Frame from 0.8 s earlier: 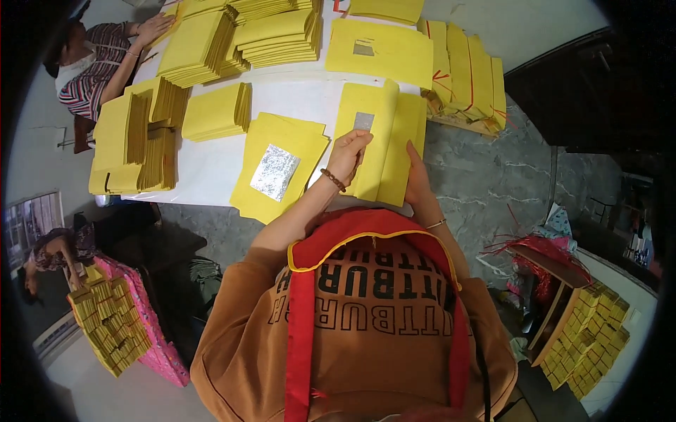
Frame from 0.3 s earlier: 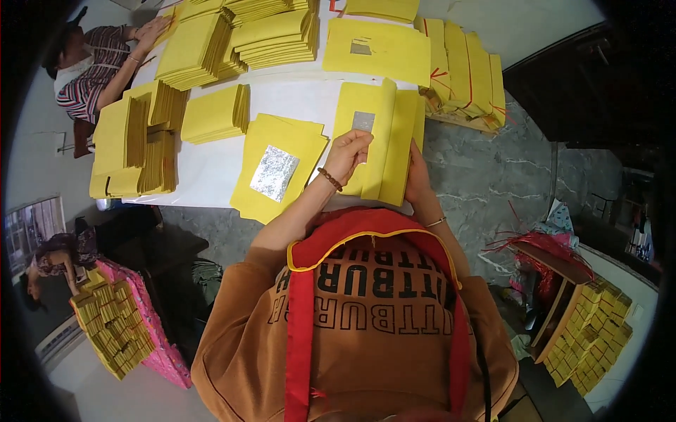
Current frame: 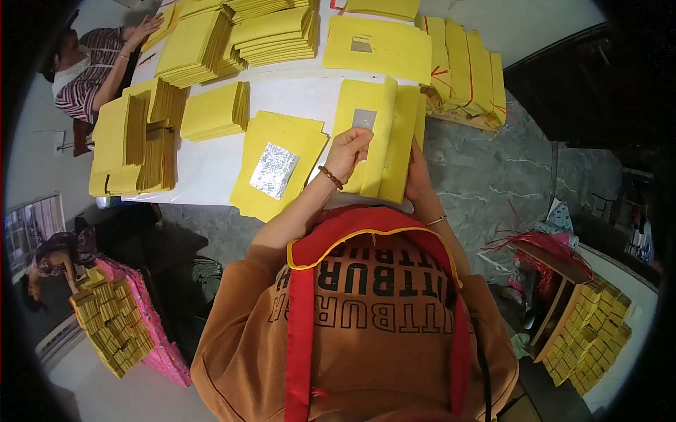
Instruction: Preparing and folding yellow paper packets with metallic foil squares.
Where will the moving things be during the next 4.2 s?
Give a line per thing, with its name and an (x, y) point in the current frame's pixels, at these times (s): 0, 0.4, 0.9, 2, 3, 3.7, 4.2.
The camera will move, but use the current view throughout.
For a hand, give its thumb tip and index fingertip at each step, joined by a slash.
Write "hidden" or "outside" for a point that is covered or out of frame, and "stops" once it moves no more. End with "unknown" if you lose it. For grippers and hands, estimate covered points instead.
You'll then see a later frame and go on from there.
thin stack of yellow sheets with silver foil: (276, 170) (276, 170) (276, 170) (276, 170) (285, 170) (264, 153) (262, 130)
left hand: (369, 134)/(373, 136) (366, 134)/(372, 136) (369, 138)/(374, 138) (375, 144)/(379, 129) (267, 174)/(243, 156) (245, 160)/(240, 141) (241, 144)/(224, 119)

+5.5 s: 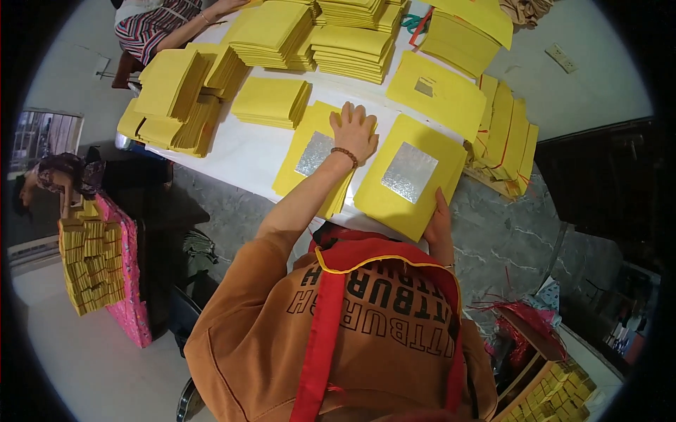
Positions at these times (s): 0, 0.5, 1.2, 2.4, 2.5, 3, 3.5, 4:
thin stack of yellow sheets with silver foil: (319, 157) (312, 160) (336, 162) (328, 142) (332, 138) (329, 152) stops
yellow sheet with small torn foil patch: (436, 94) (436, 94) (436, 94) (436, 94) (436, 94) (436, 94) (438, 95) (461, 83)
left hand: (375, 137)/(372, 118) (358, 132)/(351, 120) (315, 155)/(292, 135) (308, 127)/(319, 87) (312, 125)/(324, 86) (304, 144)/(320, 119) (414, 111)/(434, 100) (419, 83)/(423, 79)

